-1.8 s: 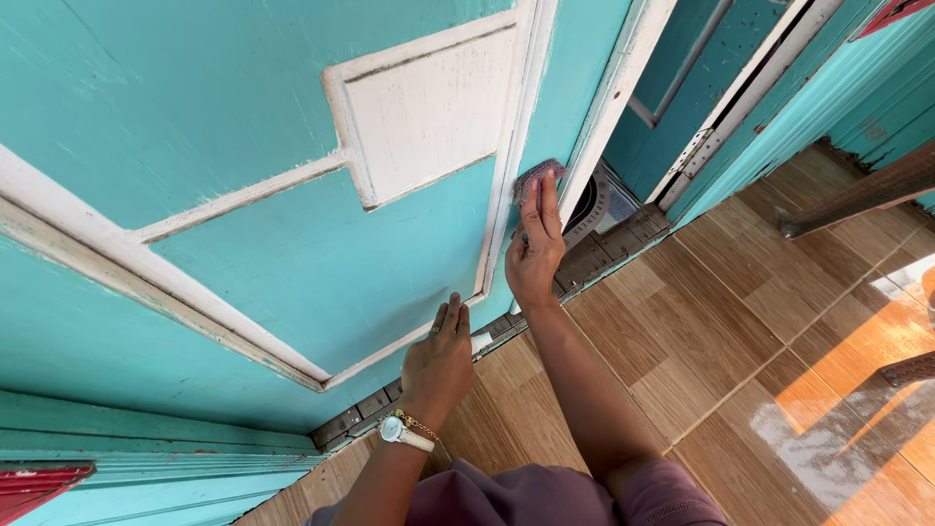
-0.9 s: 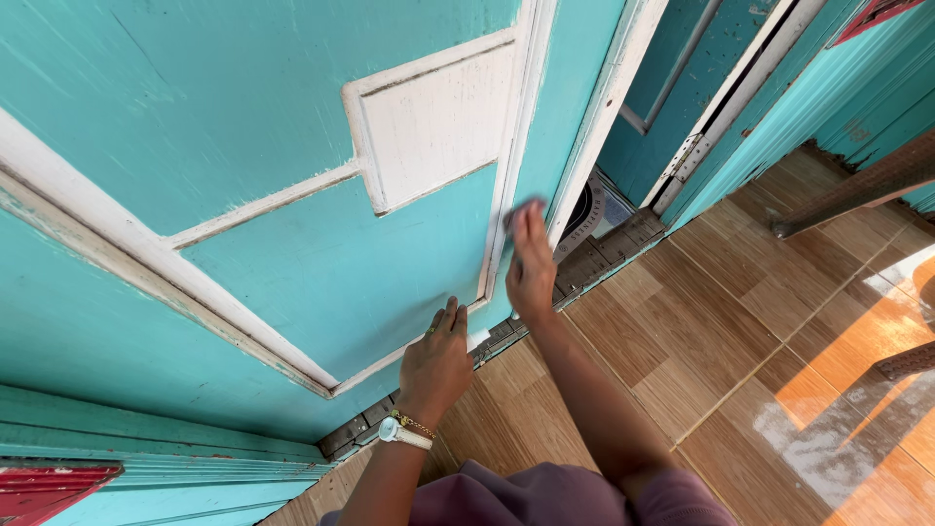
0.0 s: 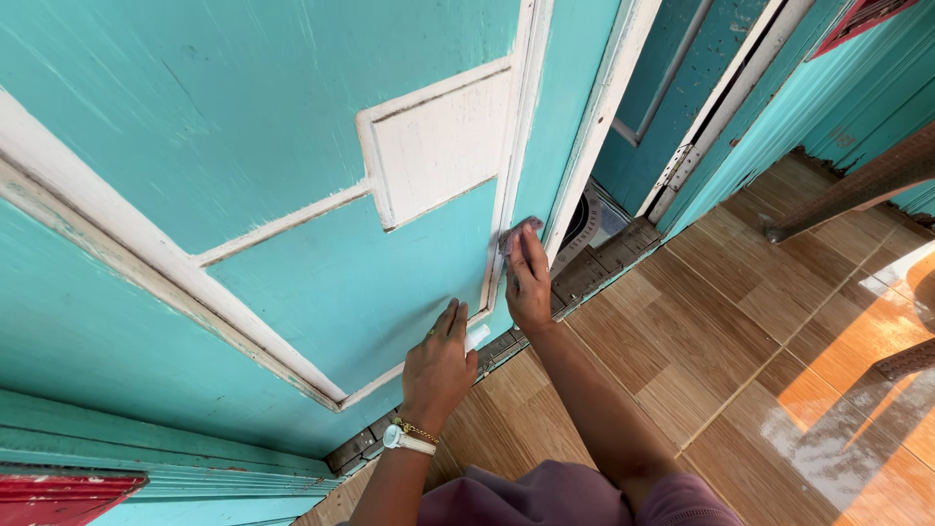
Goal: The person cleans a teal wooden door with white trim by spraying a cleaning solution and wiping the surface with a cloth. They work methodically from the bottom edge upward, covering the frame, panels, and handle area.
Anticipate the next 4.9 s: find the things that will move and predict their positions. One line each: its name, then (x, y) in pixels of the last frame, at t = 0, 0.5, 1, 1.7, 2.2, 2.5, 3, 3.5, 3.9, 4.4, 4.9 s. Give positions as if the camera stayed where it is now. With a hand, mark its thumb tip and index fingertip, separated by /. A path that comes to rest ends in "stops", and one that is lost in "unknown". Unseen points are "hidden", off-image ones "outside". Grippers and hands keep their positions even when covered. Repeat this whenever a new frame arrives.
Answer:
purple-gray cloth: (520, 234) (535, 205) (533, 204) (543, 162) (546, 178) (550, 180) (578, 136) (601, 54) (544, 208) (624, 10) (582, 110)
right hand: (513, 251)/(511, 221) (527, 212)/(531, 199) (533, 201)/(538, 188) (538, 177)/(543, 162) (539, 186)/(546, 165) (536, 198)/(550, 173) (552, 179)/(573, 142) (580, 117)/(601, 66) (541, 241)/(546, 200) (607, 94)/(622, 18) (571, 162)/(583, 97)

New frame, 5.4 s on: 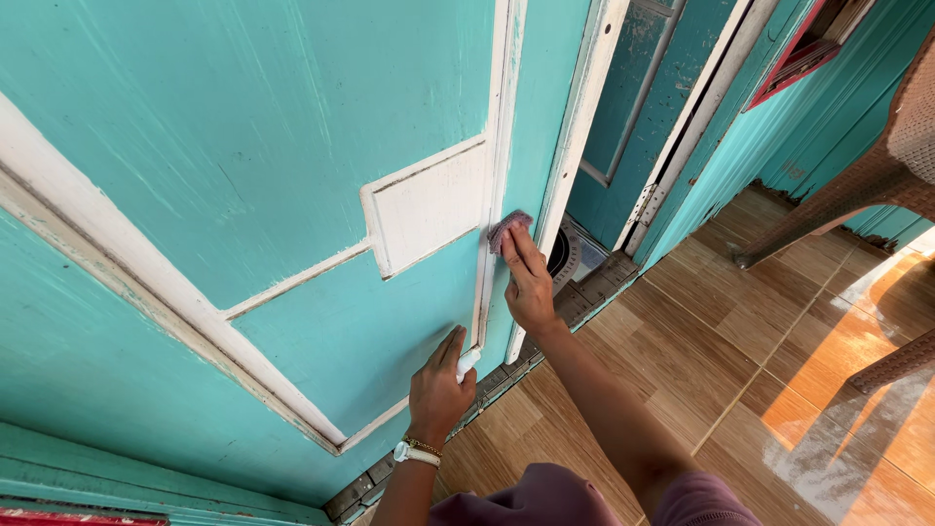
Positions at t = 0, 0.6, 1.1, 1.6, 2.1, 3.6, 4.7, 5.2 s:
purple-gray cloth: (507, 229) (506, 224) (508, 231) (567, 93) (565, 57) outside outside (554, 54)
right hand: (524, 252)/(503, 219) (525, 253)/(503, 209) (495, 245)/(498, 228) (548, 127)/(560, 98) (558, 99)/(552, 65) (567, 14)/outside outside (527, 105)/(537, 62)

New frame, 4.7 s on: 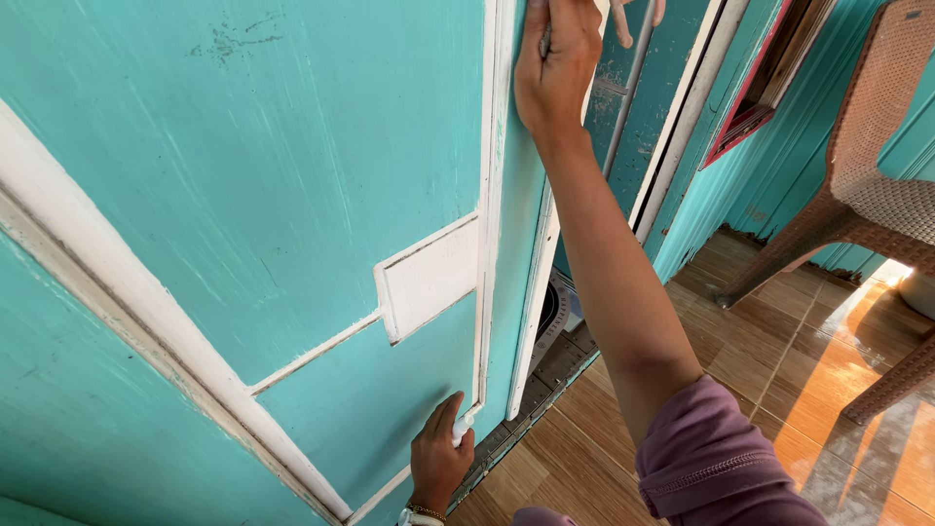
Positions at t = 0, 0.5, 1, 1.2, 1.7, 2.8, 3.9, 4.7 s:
purple-gray cloth: (545, 41) (525, 151) (551, 27) outside (551, 18) (535, 2) (607, 240) (543, 318)
small white spray bottle: (462, 430) (459, 429) (450, 431) (449, 432) (455, 434) (455, 439) (555, 357) (496, 397)
broken pink plastic hanger: (637, 18) (637, 18) (637, 18) (637, 18) (637, 18) (637, 18) (586, 204) (539, 324)
left hand: (465, 427)/(458, 394) (462, 423)/(456, 391) (455, 426)/(447, 395) (453, 430)/(447, 397) (458, 429)/(453, 396) (460, 430)/(456, 398) (561, 353)/(567, 311) (502, 397)/(483, 371)
right hand: (539, 8)/outside (507, 190)/(512, 159) (513, 84)/(566, 4) (541, 29)/outside (506, 111)/(547, 34) (512, 27)/outside (606, 255)/(609, 230) (531, 319)/(530, 310)

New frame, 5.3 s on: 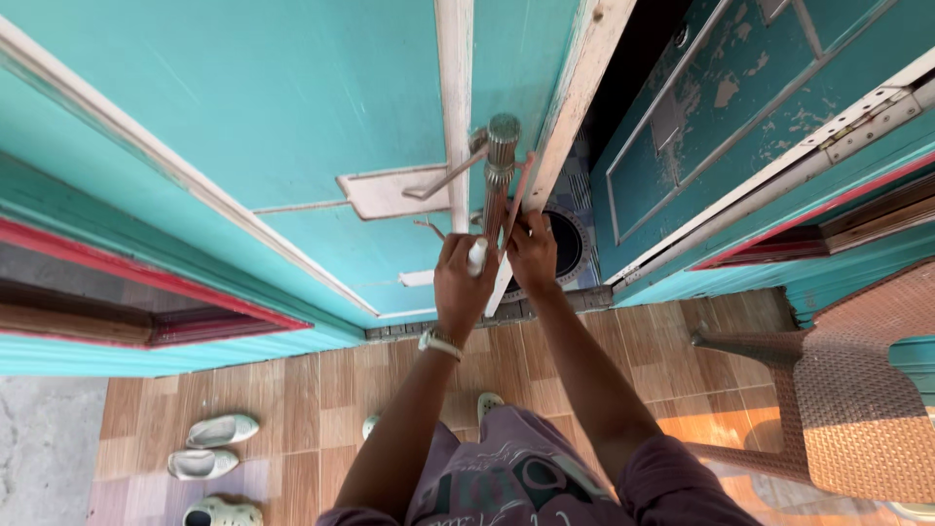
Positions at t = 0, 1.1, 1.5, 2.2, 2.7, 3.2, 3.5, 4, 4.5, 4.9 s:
purple-gray cloth: (513, 226) (517, 224) (514, 218) (512, 227) (514, 211) (517, 209) (520, 201) stops
small white spray bottle: (476, 257) (468, 275) (467, 265) (467, 264) (462, 268) stops
teal door with white trim: (307, 110) (307, 111) (302, 98) (305, 99) (300, 100) (302, 96) (311, 90) (305, 92) (298, 92) (295, 91)
left hand: (491, 246)/(483, 236) (483, 266)/(477, 266) (483, 258)/(477, 259) (483, 256)/(477, 258) (478, 259)/(473, 260) (478, 259)/(471, 261) (478, 261)/(472, 263) (479, 263)/(472, 266) (476, 258)/(468, 260) (481, 265)/(477, 267)
right hand: (510, 224)/(509, 216) (516, 212)/(517, 202) (512, 213)/(512, 203) (511, 213)/(512, 208) (510, 210)/(511, 207) (510, 219)/(504, 207) (514, 214)/(512, 204) (513, 214)/(506, 204) (513, 213)/(507, 200) (510, 199)/(508, 192)

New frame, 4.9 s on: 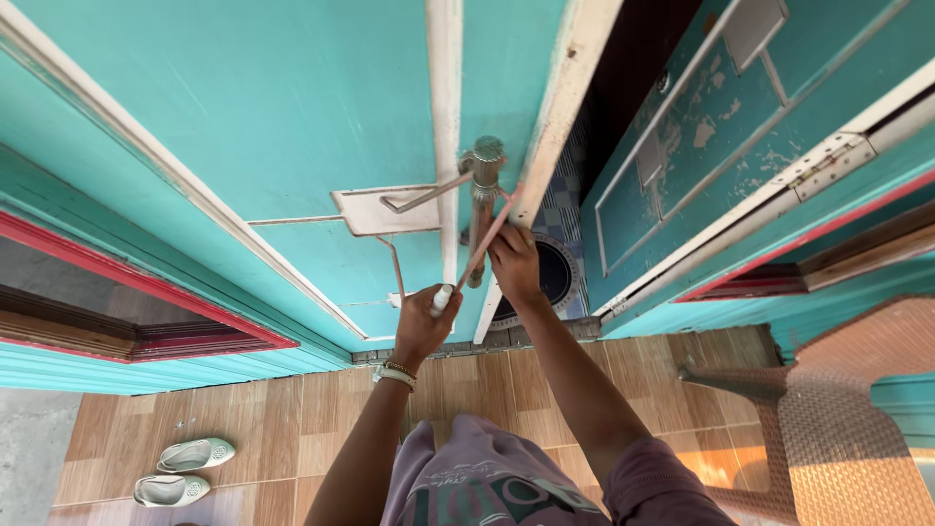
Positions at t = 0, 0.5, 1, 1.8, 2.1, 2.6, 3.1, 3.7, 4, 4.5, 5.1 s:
purple-gray cloth: (501, 234) (499, 242) (520, 191) (513, 148) (511, 197) (520, 167) (519, 101) (510, 88) (511, 7) (489, 73) (507, 37)
small white spray bottle: (441, 300) (441, 300) (442, 298) (447, 298) (453, 294) (476, 288) (467, 206) (462, 149) (462, 161) (463, 175) (461, 195)
teal door with white trim: (299, 120) (311, 123) (305, 110) (293, 96) (303, 99) (311, 113) (297, 62) (273, 36) (278, 53) stops
left hand: (459, 294)/(456, 296) (460, 299)/(455, 301) (459, 297)/(456, 300) (469, 297)/(464, 300) (473, 290)/(467, 293) (493, 282)/(488, 283) (492, 189)/(468, 172) (495, 146)/(475, 112) (498, 157)/(478, 127) (495, 175)/(476, 138) (484, 198)/(475, 146)
right hand: (493, 234)/(490, 227) (494, 239)/(495, 231) (507, 197)/(515, 186) (506, 172)/(522, 160) (507, 198)/(517, 194) (515, 172)/(526, 171) (517, 110)/(528, 106) (509, 100)/(508, 86) (527, 31)/(523, 18) (517, 99)/(510, 73) (522, 68)/(512, 52)

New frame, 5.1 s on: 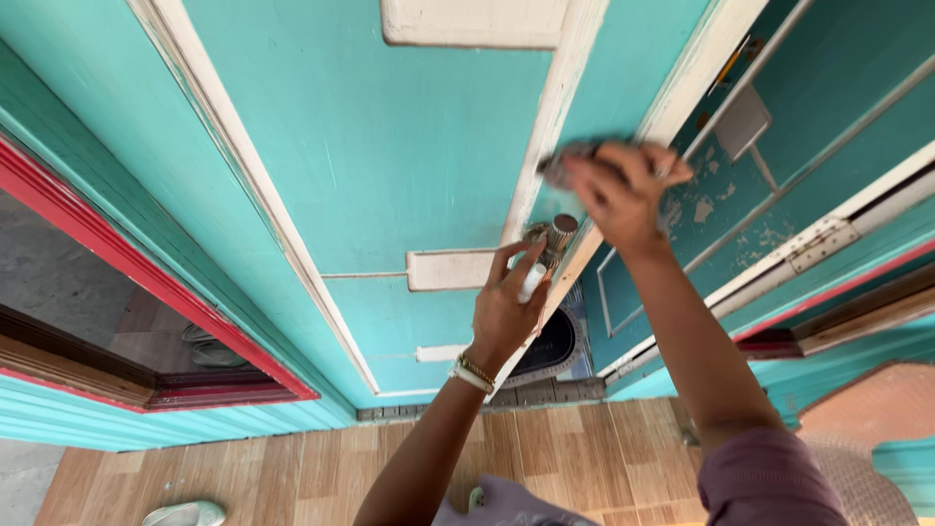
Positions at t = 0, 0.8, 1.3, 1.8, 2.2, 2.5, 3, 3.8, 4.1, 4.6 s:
purple-gray cloth: (567, 164) (591, 152) (614, 132) (617, 129) (622, 136) (601, 177) (652, 87) (614, 130) (611, 113) (626, 97)
small white spray bottle: (532, 282) (545, 275) (542, 259) (544, 258) (543, 263) (542, 260) (541, 266) stops
left hand: (550, 284)/(544, 244) (565, 277)/(550, 239) (564, 259)/(551, 239) (565, 257)/(555, 236) (566, 258)/(553, 236) (565, 259)/(555, 237) (564, 263)/(555, 242) stops
right hand: (576, 184)/(573, 175) (594, 167)/(595, 164) (613, 148)/(620, 147) (620, 144)/(626, 138) (632, 133)/(639, 129) (607, 179)/(614, 178) (653, 97)/(666, 88) (620, 155)/(613, 133) (614, 135)/(604, 129) (622, 119)/(610, 112)

